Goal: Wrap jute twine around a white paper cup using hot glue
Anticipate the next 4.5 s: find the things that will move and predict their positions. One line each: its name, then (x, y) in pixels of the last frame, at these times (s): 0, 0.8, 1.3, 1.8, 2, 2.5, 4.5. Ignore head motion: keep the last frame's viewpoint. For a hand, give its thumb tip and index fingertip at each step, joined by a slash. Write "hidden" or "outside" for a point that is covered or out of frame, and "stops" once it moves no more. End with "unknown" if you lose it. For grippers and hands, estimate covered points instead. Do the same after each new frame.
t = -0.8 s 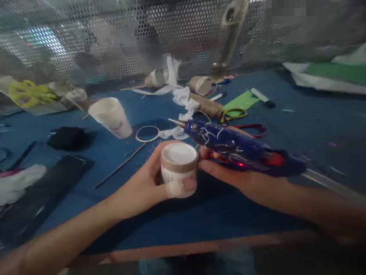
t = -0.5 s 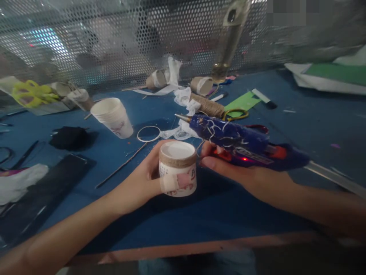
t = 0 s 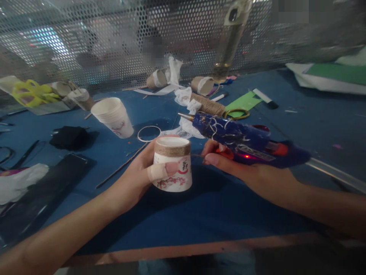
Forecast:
white paper cup with twine band: (173, 163) (166, 160) (161, 156) (160, 158) (163, 160) (166, 164) (158, 153)
blue hot glue gun: (246, 143) (252, 147) (254, 155) (256, 154) (257, 154) (260, 161) (259, 178)
jute twine strand: (197, 155) (197, 151) (195, 162) (197, 165) (198, 167) (199, 174) (209, 125)
left hand: (178, 161)/(180, 140) (173, 153)/(178, 142) (157, 159)/(167, 139) (162, 160)/(167, 139) (169, 169)/(171, 139) (174, 178)/(175, 142) (171, 166)/(163, 133)
right hand: (203, 153)/(211, 157) (202, 159)/(214, 159) (207, 159)/(219, 160) unknown

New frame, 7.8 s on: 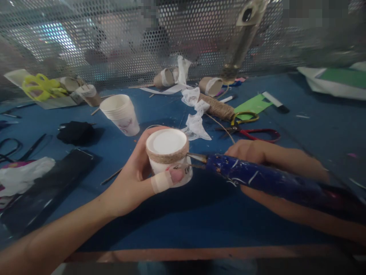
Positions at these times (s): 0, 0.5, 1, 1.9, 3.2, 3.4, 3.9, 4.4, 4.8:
white paper cup with twine band: (169, 157) (170, 157) (173, 158) (186, 162) (188, 164) (189, 164) (190, 166) (191, 167) (192, 171)
blue hot glue gun: (279, 184) (280, 170) (280, 162) (273, 167) (273, 160) (268, 155) (254, 148) stops
jute twine strand: (200, 168) (207, 165) (209, 155) (208, 164) (210, 169) (211, 169) (211, 167) (212, 165) (213, 163)
left hand: (178, 175)/(174, 135) (180, 177)/(175, 135) (184, 175)/(177, 136) (201, 180)/(190, 143) (202, 184)/(192, 145) (203, 186)/(192, 146) (206, 183)/(191, 146) (207, 187)/(193, 149) (207, 189)/(197, 153)
right hand: (235, 174)/(256, 185) (239, 162)/(253, 173) (226, 161)/(239, 164) (208, 176)/(222, 163) (214, 167)/(222, 167) (213, 167)/(222, 166) (211, 164)/(226, 172) stops

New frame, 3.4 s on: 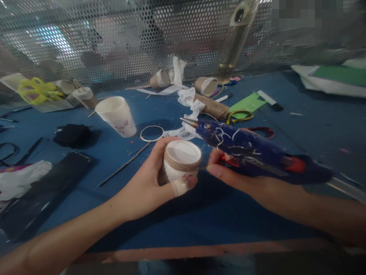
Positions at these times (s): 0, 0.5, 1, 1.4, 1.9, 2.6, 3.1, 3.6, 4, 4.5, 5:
white paper cup with twine band: (182, 164) (183, 165) (184, 167) (185, 170) (186, 171) (187, 173) (188, 174) (188, 176) (190, 176) (188, 176) (188, 173)
blue hot glue gun: (256, 153) (244, 146) (245, 146) (243, 145) (243, 145) (249, 146) (250, 146) (248, 149) stops
jute twine strand: (203, 168) (204, 166) (205, 164) (205, 162) (206, 162) (209, 161) (208, 162) (208, 163) (207, 161) (208, 163) (206, 160)
left hand: (196, 185)/(185, 146) (198, 182)/(184, 146) (200, 186)/(186, 149) (199, 188)/(190, 153) (197, 178)/(190, 154) (199, 178)/(193, 156) (200, 178)/(193, 154) (197, 177)/(196, 156) (206, 178)/(196, 157) (194, 181)/(192, 158) (202, 185)/(193, 153)
right hand: (205, 166)/(214, 165) (203, 163)/(218, 170) (204, 160)/(217, 169) (202, 162)/(216, 170) (202, 162)/(215, 166) (199, 158)/(216, 163) (204, 165)/(221, 158) (204, 167)/(218, 156) (205, 160)/(217, 157) (205, 161)/(220, 158) (205, 158)/(217, 155)

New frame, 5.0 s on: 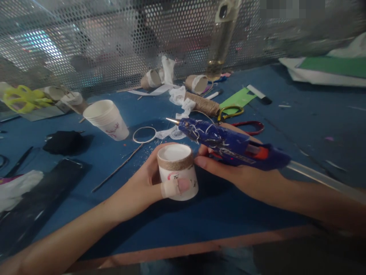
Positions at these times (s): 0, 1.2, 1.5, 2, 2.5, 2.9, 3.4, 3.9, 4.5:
white paper cup with twine band: (177, 173) (174, 175) (174, 176) (173, 177) (173, 177) (172, 176) (169, 170) (165, 176) (154, 168)
blue hot glue gun: (231, 144) (226, 147) (227, 147) (226, 148) (226, 147) (224, 144) (226, 145) (219, 164) (216, 150)
jute twine strand: (194, 159) (193, 160) (193, 161) (192, 162) (192, 162) (192, 160) (188, 155) (181, 154) (171, 153)
left hand: (190, 184)/(183, 152) (175, 168)/(173, 153) (174, 169)/(172, 154) (175, 168)/(172, 155) (178, 175)/(175, 152) (177, 182)/(174, 151) (172, 166)/(173, 139) (169, 172)/(173, 141) (158, 166)/(166, 142)
right hand: (193, 157)/(204, 153) (190, 161)/(201, 153) (189, 159)/(201, 154) (189, 162)/(200, 154) (188, 162)/(202, 155) (188, 161)/(201, 152) (188, 180)/(195, 148) (185, 203)/(192, 158) (176, 178)/(180, 142)

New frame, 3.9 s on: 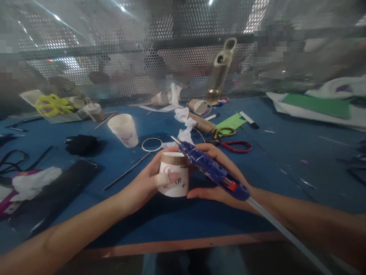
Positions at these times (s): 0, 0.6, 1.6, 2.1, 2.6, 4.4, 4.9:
white paper cup with twine band: (174, 174) (166, 168) (162, 160) (159, 154) stops
blue hot glue gun: (212, 168) (210, 157) (220, 156) (220, 157) hidden hidden hidden
jute twine strand: (186, 159) (180, 158) (181, 152) (178, 151) (180, 142) (187, 146) (188, 146)
left hand: (179, 170)/(180, 151) (172, 165)/(174, 151) (166, 154)/(169, 145) (163, 148)/(167, 143) (156, 153)/(166, 144) (167, 153)/(163, 141) (168, 154)/(163, 141)
right hand: (187, 196)/(194, 162) (182, 176)/(187, 150) (198, 156)/(202, 156) (199, 156)/(207, 160) unknown

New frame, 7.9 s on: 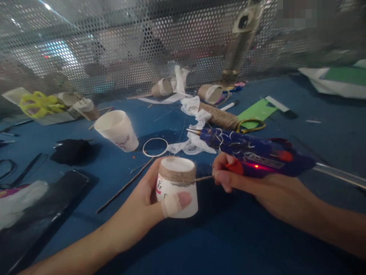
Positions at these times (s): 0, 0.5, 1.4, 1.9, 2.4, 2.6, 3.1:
white paper cup with twine band: (177, 187) (179, 189) (185, 197) (189, 201) (186, 191) stops
blue hot glue gun: (254, 154) (250, 153) (244, 160) stops
jute twine strand: (204, 178) (205, 180) (209, 181) (214, 184) (208, 177) stops
left hand: (195, 192)/(185, 168) (201, 195)/(187, 171) (207, 211)/(191, 175) (212, 218)/(197, 178) (201, 201)/(190, 164) (204, 202)/(191, 167) (202, 198)/(187, 166)
right hand: (208, 171)/(219, 180) (207, 171)/(218, 179) (206, 178)/(217, 185) (199, 182)/(218, 183) (204, 174)/(213, 177) (204, 172)/(214, 178) (206, 176)/(216, 178)

